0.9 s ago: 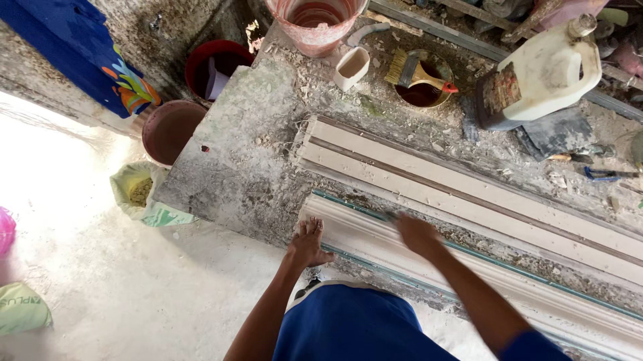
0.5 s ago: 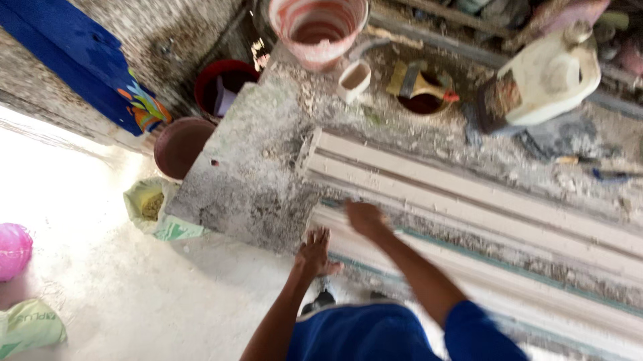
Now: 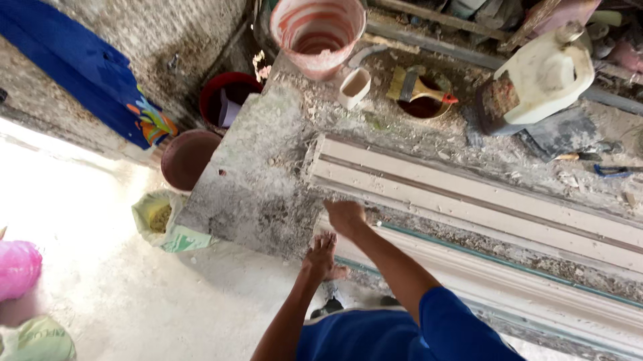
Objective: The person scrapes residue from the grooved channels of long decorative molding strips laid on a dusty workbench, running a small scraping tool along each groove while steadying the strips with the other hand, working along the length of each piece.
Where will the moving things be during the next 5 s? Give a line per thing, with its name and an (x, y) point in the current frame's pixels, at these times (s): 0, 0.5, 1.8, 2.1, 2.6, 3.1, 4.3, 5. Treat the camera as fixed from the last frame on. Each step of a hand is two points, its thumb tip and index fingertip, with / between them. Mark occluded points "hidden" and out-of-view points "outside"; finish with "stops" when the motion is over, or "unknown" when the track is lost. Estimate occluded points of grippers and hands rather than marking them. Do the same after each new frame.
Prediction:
small metal scraping tool: (329, 204) (329, 212) (478, 263) (384, 233) (321, 214) (415, 346) (353, 281) (319, 261)
left hand: (347, 273)/(333, 233) (347, 274)/(334, 234) (335, 264)/(321, 246) (348, 259)/(341, 250) (301, 252)/(297, 251) (315, 252)/(313, 246) (280, 274)/(273, 266) (301, 254)/(298, 251)
right hand: (344, 213)/(329, 201) (342, 220)/(334, 213) (483, 266)/(485, 259) (395, 245)/(394, 233) (319, 229)/(323, 218) (423, 357)/(415, 343) (357, 292)/(356, 282) (325, 270)/(325, 260)

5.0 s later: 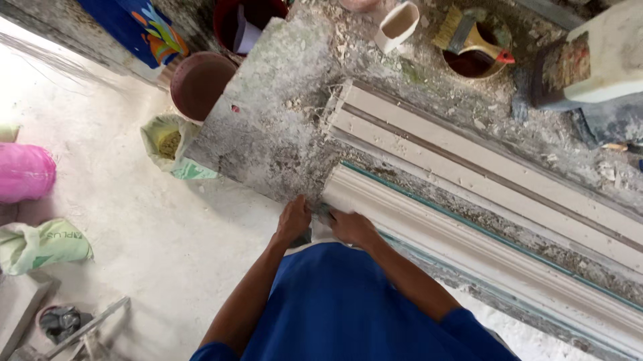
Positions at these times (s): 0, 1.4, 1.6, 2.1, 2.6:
small metal scraping tool: (325, 213) (350, 210) (323, 199) (326, 205) (373, 227)
left hand: (308, 203)/(305, 199) (312, 212)/(311, 198) (314, 215)/(311, 197) (294, 219)/(287, 200) (307, 217)/(298, 215)
right hand: (330, 222)/(331, 212) (347, 215)/(354, 214) (337, 204)/(340, 206) (333, 213)/(335, 211) (384, 239)/(386, 235)

